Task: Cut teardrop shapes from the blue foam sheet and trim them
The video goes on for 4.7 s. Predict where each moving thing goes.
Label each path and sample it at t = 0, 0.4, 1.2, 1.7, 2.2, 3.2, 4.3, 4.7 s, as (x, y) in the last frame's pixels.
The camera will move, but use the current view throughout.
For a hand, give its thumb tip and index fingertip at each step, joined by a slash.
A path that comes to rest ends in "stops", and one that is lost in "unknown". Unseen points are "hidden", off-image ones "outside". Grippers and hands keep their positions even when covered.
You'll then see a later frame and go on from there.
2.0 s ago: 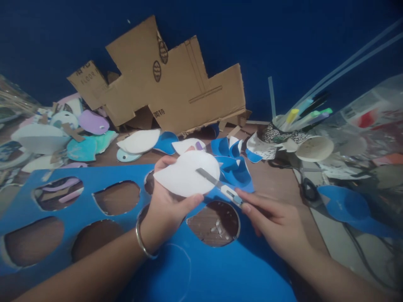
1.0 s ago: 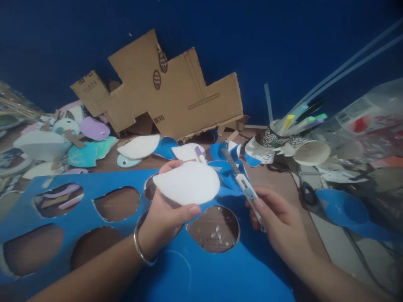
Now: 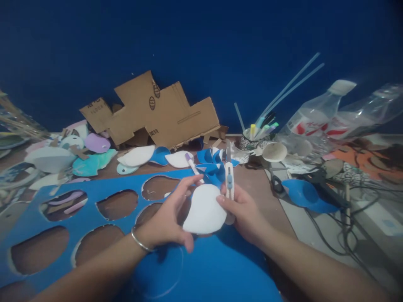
white teardrop foam piece: (205, 211) (208, 217) (189, 186) (208, 201) (186, 180) (183, 176) (186, 178) (187, 178)
white utility knife: (229, 176) (228, 179) (210, 204) (223, 181) (220, 186) (203, 205) stops
left hand: (191, 255)/(203, 178) (192, 256)/(212, 187) (188, 205)/(174, 156) (204, 220)/(204, 185) (189, 184)/(186, 176) (181, 179)/(183, 189) stops
right hand: (218, 194)/(224, 195) (217, 196)/(221, 196) (219, 210)/(211, 195) (224, 191)/(220, 184) (223, 195)/(218, 184) (220, 212)/(205, 200) stops

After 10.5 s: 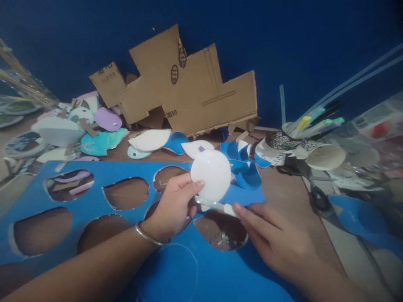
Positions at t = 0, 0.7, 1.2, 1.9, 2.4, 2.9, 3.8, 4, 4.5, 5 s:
white utility knife: (229, 210) (230, 208) (230, 209) (230, 209) (231, 208) (231, 207) (233, 201) stops
left hand: (205, 180)/(205, 192) (204, 180)/(205, 191) (204, 182)/(205, 195) (203, 181)/(204, 194) (204, 182)/(204, 196) (200, 176)/(201, 194) (216, 198)/(215, 181) (215, 199)/(214, 180) stops
right hand: (249, 220)/(233, 205) (250, 220)/(234, 204) (250, 220)/(234, 204) (251, 220)/(235, 204) (251, 220)/(235, 204) (251, 219)/(236, 203) stops

